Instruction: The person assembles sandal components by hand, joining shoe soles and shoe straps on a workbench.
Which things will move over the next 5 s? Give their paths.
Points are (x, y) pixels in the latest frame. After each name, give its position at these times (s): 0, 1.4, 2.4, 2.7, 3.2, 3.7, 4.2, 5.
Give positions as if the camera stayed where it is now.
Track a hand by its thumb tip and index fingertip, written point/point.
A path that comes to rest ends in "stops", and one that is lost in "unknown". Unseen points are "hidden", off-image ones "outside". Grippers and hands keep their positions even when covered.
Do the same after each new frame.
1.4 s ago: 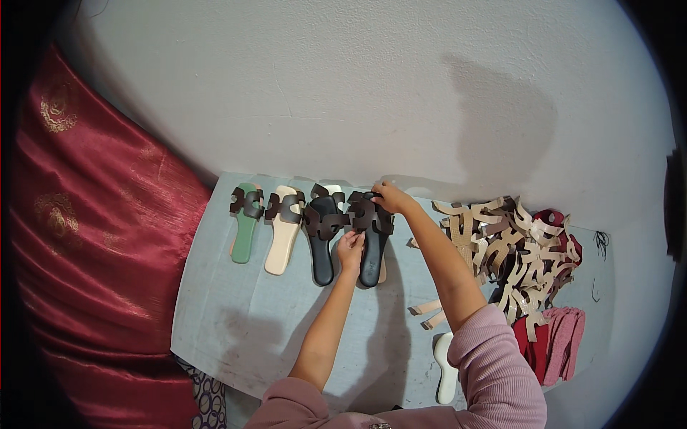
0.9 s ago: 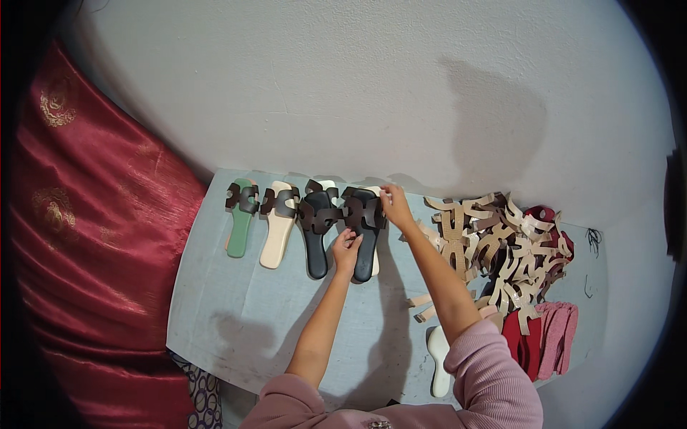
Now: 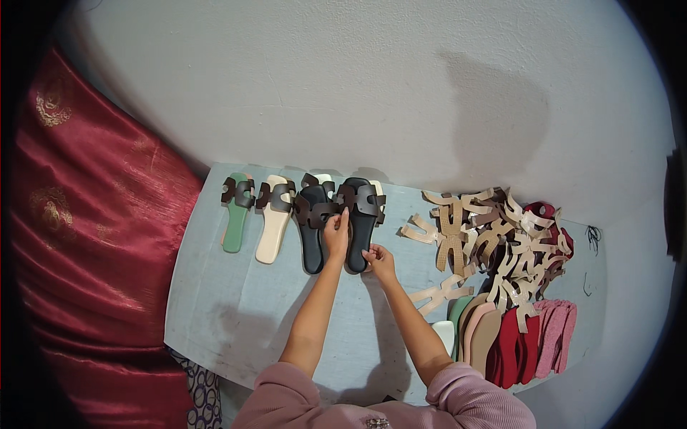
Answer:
black sandal with dark strap: (359, 225) (369, 226) (357, 246) (356, 243) (362, 225) (356, 227) stops
left hand: (347, 213)/(346, 219) (357, 210)/(350, 202) (348, 227)/(348, 217) (346, 227)/(346, 216) (357, 208)/(351, 199) (350, 208)/(336, 195) (348, 214)/(333, 202) (419, 304)/(416, 287)
right hand: (362, 253)/(365, 246) (384, 213)/(390, 210) (373, 229)/(376, 212) (371, 229)/(373, 215) (378, 210)/(381, 199) (375, 210)/(376, 204) (375, 213)/(377, 206) (447, 318)/(450, 305)

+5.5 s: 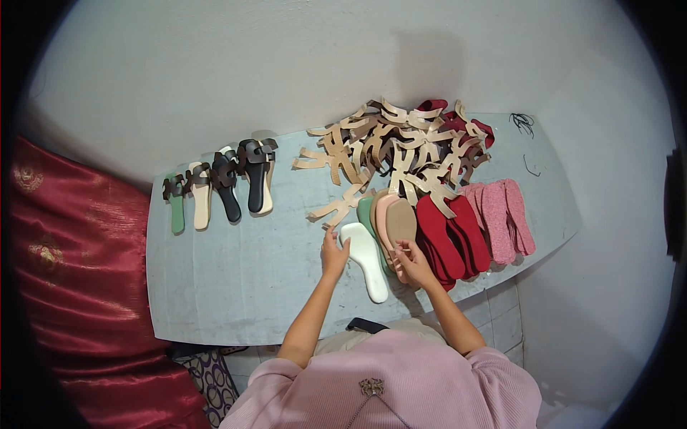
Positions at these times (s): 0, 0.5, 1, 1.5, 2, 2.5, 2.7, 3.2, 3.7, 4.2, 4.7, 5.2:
white sandal sole: (367, 260) (372, 262) (374, 257) (393, 251) (387, 233) (374, 193) (364, 180) (356, 172) (353, 177) (354, 175) (377, 199) (383, 228)
dark brown H-shaped strap: hidden hidden hidden hidden hidden hidden hidden hidden hidden (372, 111) (411, 95) (374, 140)
left hand: (348, 240)/(332, 227) (348, 243)/(334, 231) (346, 236)/(329, 217) (353, 221)/(333, 201) (363, 227)/(364, 221) (355, 200)/(358, 202) (347, 194)/(349, 197) (342, 191)/(345, 195) (338, 192)/(343, 195) (339, 190)/(344, 192) (357, 199)/(362, 200) (363, 217)/(371, 216)
right hand: (397, 253)/(395, 244) (394, 257)/(391, 248) (389, 253)/(387, 244) (387, 246)/(385, 235) (387, 229)/(384, 225) (386, 180)/(385, 176) (375, 164)/(373, 153) (364, 153)/(363, 141) (368, 153)/(364, 143) (374, 131)/(370, 116) (414, 110)/(413, 97) (419, 167)/(403, 148)

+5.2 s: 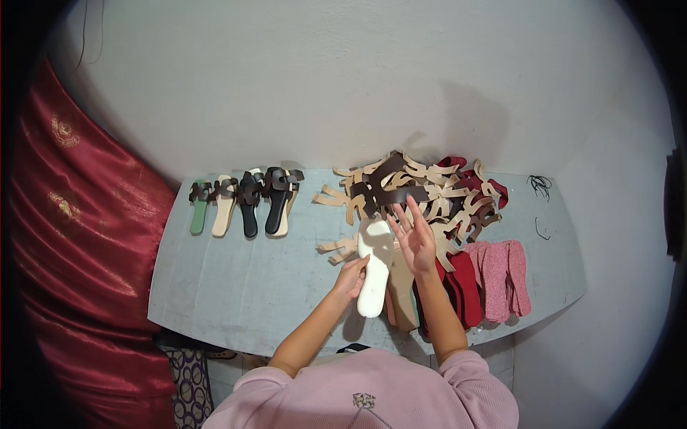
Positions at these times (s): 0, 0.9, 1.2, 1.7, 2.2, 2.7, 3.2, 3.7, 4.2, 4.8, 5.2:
white sandal sole: (375, 266) (368, 286) (361, 290) (357, 292) (345, 294) (317, 310) stops
dark brown H-shaped strap: (384, 189) (367, 259) (358, 266) (355, 270) (339, 271) (320, 300) (329, 313) stops
left hand: (367, 258)/(375, 258) (358, 275)/(366, 279) (355, 281)/(361, 282) (348, 280)/(354, 285) (335, 281)/(339, 280) (322, 316)/(323, 304) (327, 324)/(329, 312) (328, 325)/(329, 313) unknown
right hand: (420, 219)/(410, 200) (408, 288)/(402, 274) (400, 293)/(393, 279) (397, 294)/(388, 283) (385, 300)/(375, 289) (374, 310)/(368, 305) (377, 327)/(370, 319) (365, 326)/(357, 317) (359, 323)/(354, 318) (347, 314)/(349, 290) (345, 315)/(349, 286)

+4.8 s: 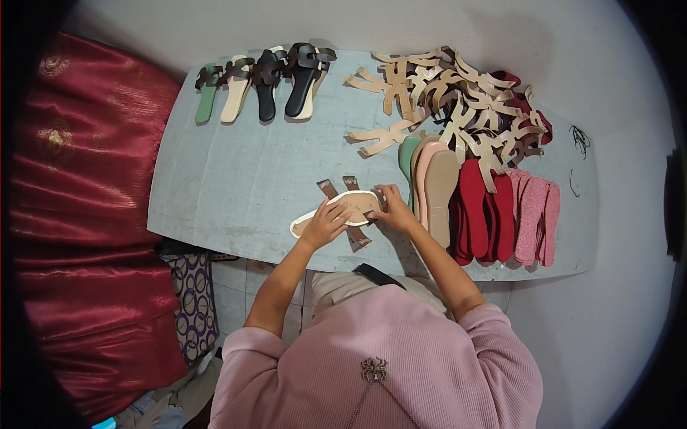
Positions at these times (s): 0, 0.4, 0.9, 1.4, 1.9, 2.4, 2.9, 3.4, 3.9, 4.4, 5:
right hand: (370, 217)/(376, 190) (368, 218)/(376, 184) (372, 220)/(372, 214) (373, 241)/(372, 216) (364, 235)/(373, 216) (357, 226)/(371, 216) (357, 227)/(371, 215) (357, 228)/(372, 216) (358, 229)/(373, 217) (362, 226)/(372, 219) (375, 218)/(374, 214)

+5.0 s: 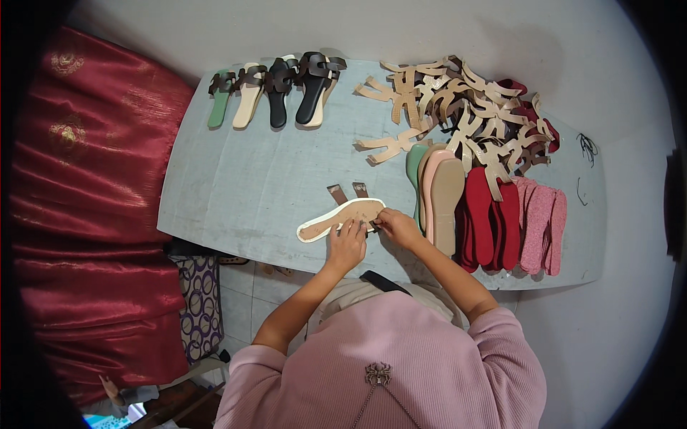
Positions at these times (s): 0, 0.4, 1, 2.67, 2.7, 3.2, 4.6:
left hand: (362, 241)/(364, 225) (362, 228)/(361, 224) (362, 228)/(328, 179) (363, 228)/(349, 198) (363, 228)/(348, 198) (362, 228)/(348, 200) (362, 228)/(355, 203)
right hand: (382, 225)/(381, 221) (381, 221)/(380, 218) (380, 222)/(357, 182) (375, 223)/(365, 201) (374, 223)/(365, 202) stops

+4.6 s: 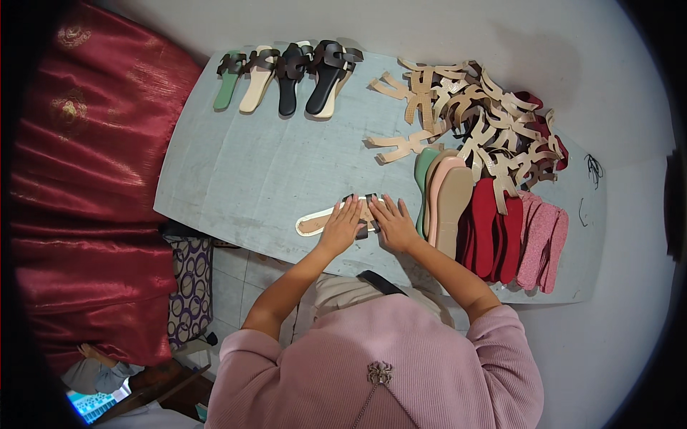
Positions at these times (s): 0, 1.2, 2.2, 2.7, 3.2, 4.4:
white sandal sole: (341, 217) (343, 215) (348, 211) (334, 210) (296, 183) (300, 90)
dark brown H-shaped strap: (362, 214) (363, 213) (366, 203) (351, 197) (308, 165) (297, 74)
left hand: (363, 227)/(359, 201) (348, 226)/(364, 215) (352, 207)/(361, 196) (339, 201)/(345, 193) (297, 173)/(298, 157) (293, 87)/(292, 85)
right hand: (384, 228)/(373, 204) (393, 224)/(377, 215) (393, 208)/(382, 190) (375, 193)/(364, 181) (328, 155)/(317, 147) (300, 61)/(296, 60)

